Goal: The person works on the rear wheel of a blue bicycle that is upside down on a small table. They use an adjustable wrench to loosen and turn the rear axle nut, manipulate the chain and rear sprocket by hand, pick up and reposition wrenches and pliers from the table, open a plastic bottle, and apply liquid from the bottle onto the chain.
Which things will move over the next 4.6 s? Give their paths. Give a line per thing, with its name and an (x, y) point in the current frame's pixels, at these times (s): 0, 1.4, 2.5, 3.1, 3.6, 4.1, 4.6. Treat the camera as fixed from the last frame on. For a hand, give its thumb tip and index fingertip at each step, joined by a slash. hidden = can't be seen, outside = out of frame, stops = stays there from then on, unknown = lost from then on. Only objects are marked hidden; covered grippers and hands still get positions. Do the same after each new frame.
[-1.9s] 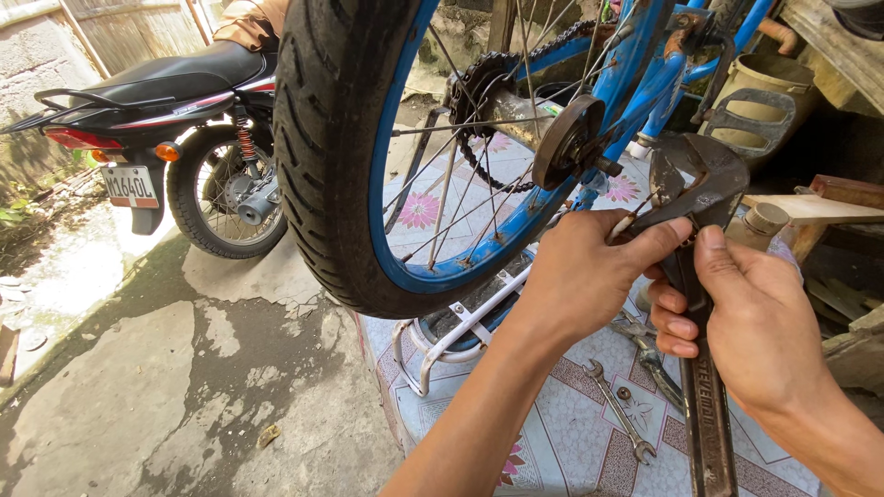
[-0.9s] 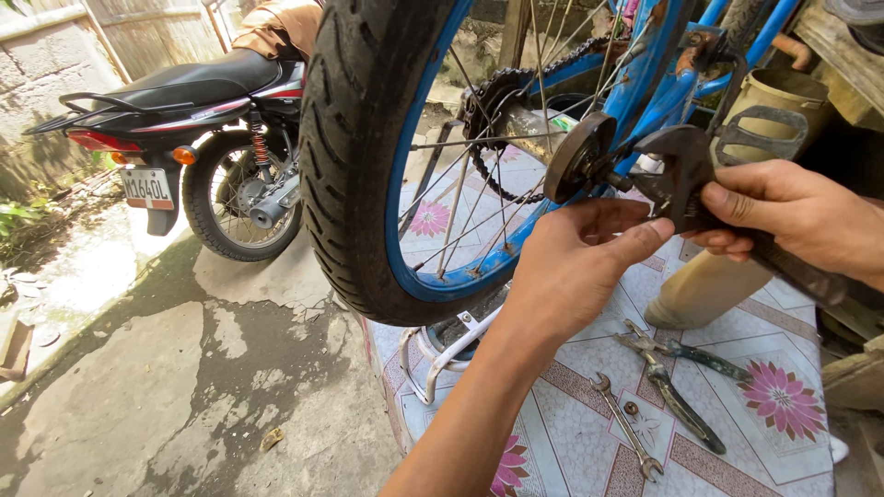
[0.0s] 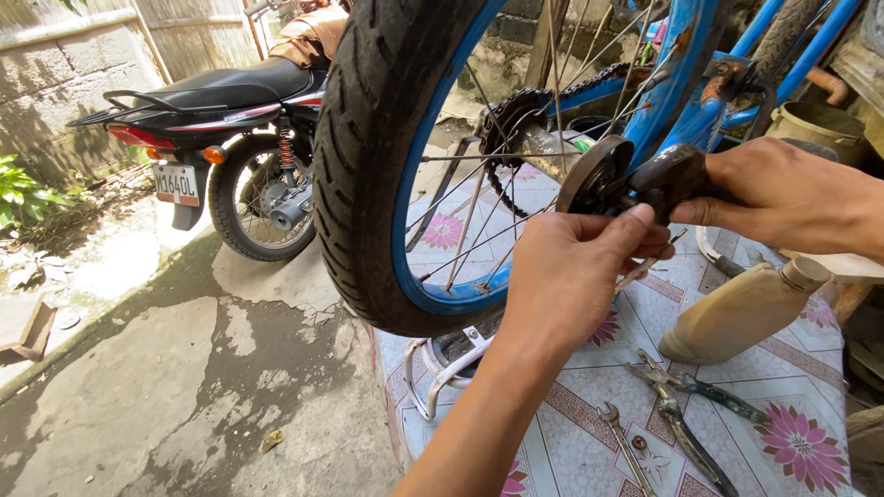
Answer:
large adjustable wrench: (698, 177) (689, 186) (673, 187) (682, 186) (692, 180) (670, 192) (676, 196)
left hand: (647, 208)/(660, 238) (649, 206)/(660, 248) (640, 216)/(633, 248) (526, 337)/(538, 326) (508, 360)/(521, 324) (463, 389)/(485, 356) (389, 359)/(405, 353)
right hand: (677, 216)/(709, 204) (680, 213)/(688, 196) (669, 207)/(666, 189) (673, 214)/(688, 172) (669, 223)/(719, 160) (700, 188)/(706, 163) (713, 168)/(713, 163)

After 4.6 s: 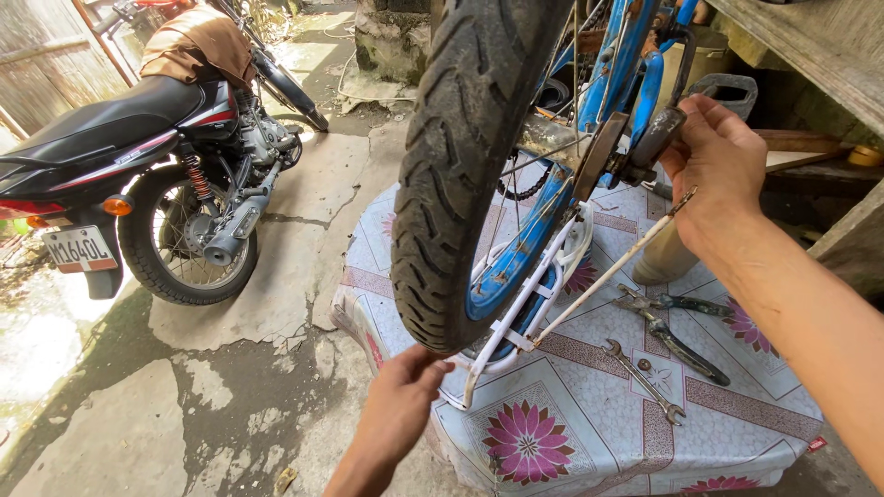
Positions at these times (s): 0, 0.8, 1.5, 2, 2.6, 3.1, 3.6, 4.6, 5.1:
large adjustable wrench: (660, 135) (674, 124) (674, 121) (676, 123) (692, 138) (721, 141) (713, 141) (699, 141) (676, 148)
silver offset ring wrench: hidden (437, 188) (446, 166) (445, 167) (444, 169) (444, 160) (444, 172) (438, 169) (435, 176)
left hand: (443, 363)/(450, 352) (394, 203)/(394, 201) (438, 200)/(430, 245) (445, 214)/(431, 234) (431, 186)/(421, 258) (434, 182)/(421, 248) (435, 187)/(425, 251) (427, 188)/(420, 263) (425, 194)/(420, 268)
right hand: (691, 103)/(686, 98) (693, 97)/(684, 123) (694, 92)/(676, 108) (684, 81)/(671, 102) (679, 93)/(672, 97) (667, 75)/(661, 79) (673, 74)/(665, 77) (638, 78)/(632, 79) (669, 107)/(663, 108)

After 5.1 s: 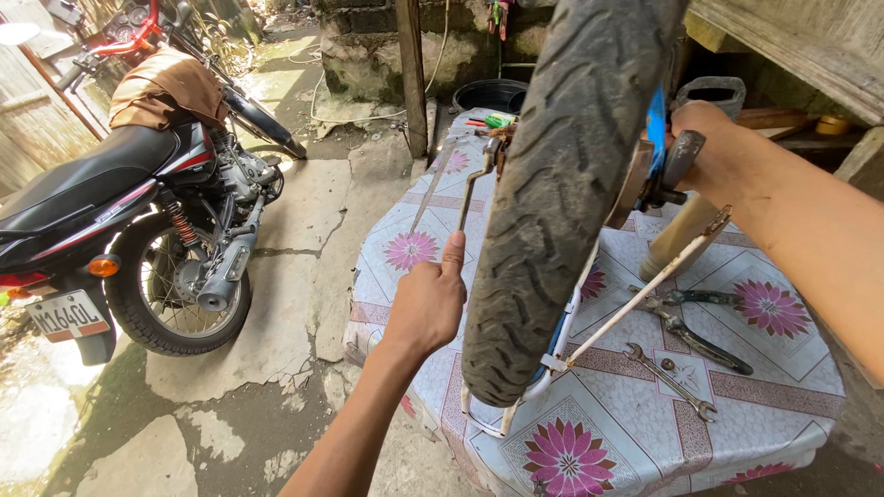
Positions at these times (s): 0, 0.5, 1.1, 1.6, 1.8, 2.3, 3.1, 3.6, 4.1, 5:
large adjustable wrench: (682, 155) (684, 164) (691, 167) (686, 167) (689, 175) (685, 227) (681, 302) (670, 363) (656, 382) (631, 414)
silver offset ring wrench: (464, 214) (468, 217) (467, 218) (465, 216) (466, 214) (497, 201) (473, 234) (467, 237) (476, 233) (471, 223)
left hand: (457, 234)/(457, 307) (463, 238)/(455, 307) (463, 236)/(454, 301) (459, 232)/(451, 299) (460, 233)/(449, 297) (488, 228)/(481, 296) (470, 264)/(469, 283) (464, 269)/(460, 274) (471, 270)/(471, 281) (471, 263)/(462, 277)
right hand: (670, 116)/(666, 118) (670, 124)/(671, 122) (622, 96)/(619, 97) (642, 132)/(636, 136) (639, 210)/(635, 215) (619, 242)/(620, 247) (682, 245)/(680, 250) (650, 310)/(676, 328) (644, 344)/(663, 349) (856, 199)/(817, 201)

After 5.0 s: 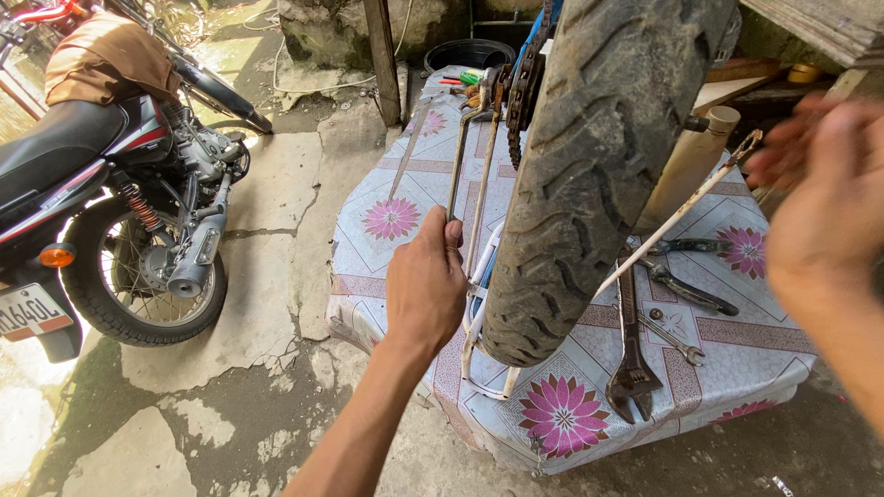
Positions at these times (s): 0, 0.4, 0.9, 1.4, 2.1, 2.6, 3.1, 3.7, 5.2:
silver offset ring wrench: (454, 179) (457, 182) (466, 184) (461, 198) (469, 196) (474, 193) (472, 172) (490, 116) (437, 348)
blue-rimmed bicycle rear wheel: (608, 131) (608, 131) (632, 101) (635, 117) (664, 111) (669, 108) (670, 102) (678, 95) (580, 132)
left hand: (457, 222)/(448, 238) (457, 221)/(457, 252) (463, 209)/(471, 225) (458, 236)/(446, 284) (468, 251)/(462, 268) (466, 247)/(473, 258) (472, 216)/(489, 218) (493, 118)/(500, 110) (398, 303)/(404, 292)
right hand: (842, 127)/(803, 132) (851, 38)/(755, 86) (663, 71)/(623, 79) (531, 233)/(550, 153) (545, 196)/(568, 145) (566, 177)/(567, 162) (567, 162)/(576, 158) (559, 158)/(570, 146) (623, 290)/(606, 280)

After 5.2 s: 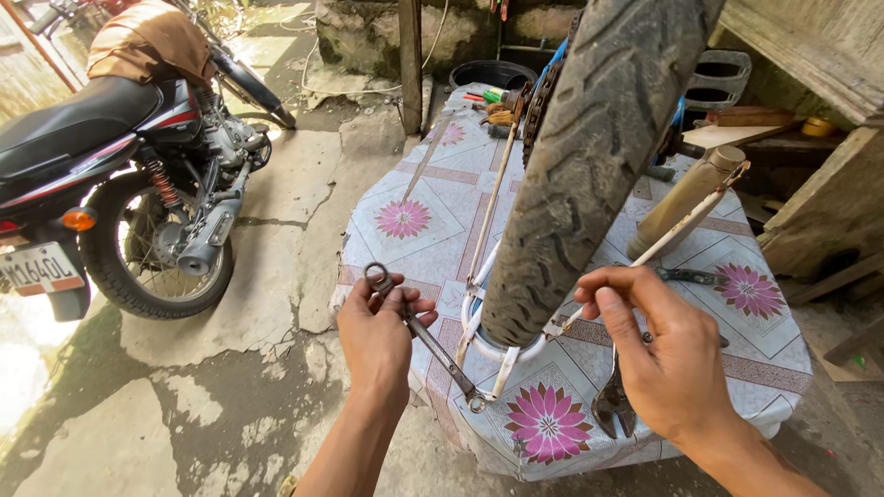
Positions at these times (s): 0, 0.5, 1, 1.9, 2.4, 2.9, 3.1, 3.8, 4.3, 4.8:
large adjustable wrench: (613, 387) (613, 387) (613, 387) (613, 387) (613, 387) (613, 387) (613, 387) (613, 387) (681, 314) (688, 298)
silver offset ring wrench: (425, 337) (467, 406) (560, 409) (729, 331) (816, 293) (750, 270) (775, 269) (726, 272) (690, 321) (671, 311)
left hand: (394, 290)/(401, 281) (415, 402)/(412, 394) (506, 405)/(502, 396) (634, 396)/(628, 383) (665, 381)/(660, 368) (669, 374)/(662, 365) (667, 371)/(661, 361) (673, 339)/(673, 335) (635, 362)/(622, 342) (642, 354)/(625, 340)
right hand: (602, 296)/(589, 286) (579, 388)/(566, 371) (621, 427)/(611, 399) (757, 373)/(734, 379) (838, 333)/(813, 336) (813, 334)/(791, 339) (802, 337)/(783, 335) (781, 321)/(752, 319) (716, 347)/(704, 367) (694, 338)/(684, 342)

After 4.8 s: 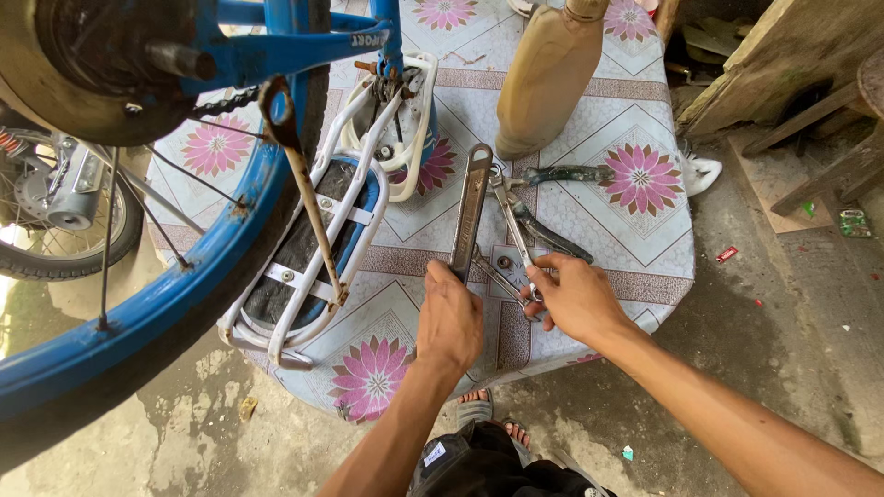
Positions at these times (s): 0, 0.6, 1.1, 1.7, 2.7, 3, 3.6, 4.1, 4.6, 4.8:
large adjustable wrench: (466, 242) (487, 188) (476, 208) (451, 235) (459, 220) (472, 179) stops
silver offset ring wrench: (515, 232) (519, 264) (509, 218) (521, 233) stops
left hand: (467, 297)/(447, 282) (495, 225)/(474, 215) (499, 230)/(471, 229) (466, 277)/(441, 268) (452, 266)/(440, 251) (471, 218)/(456, 204) (456, 181)/(448, 163) (480, 219)/(484, 201) (509, 222)/(510, 200) (526, 213)/(538, 199)
right hand: (529, 270)/(528, 270) (522, 262)/(524, 271) (533, 246)/(516, 265) (554, 264)/(555, 261) (557, 246)/(555, 241) (539, 216)/(536, 214) (523, 183)/(521, 186) (588, 193)/(579, 202) (630, 201)/(618, 209) (647, 196)/(633, 204)

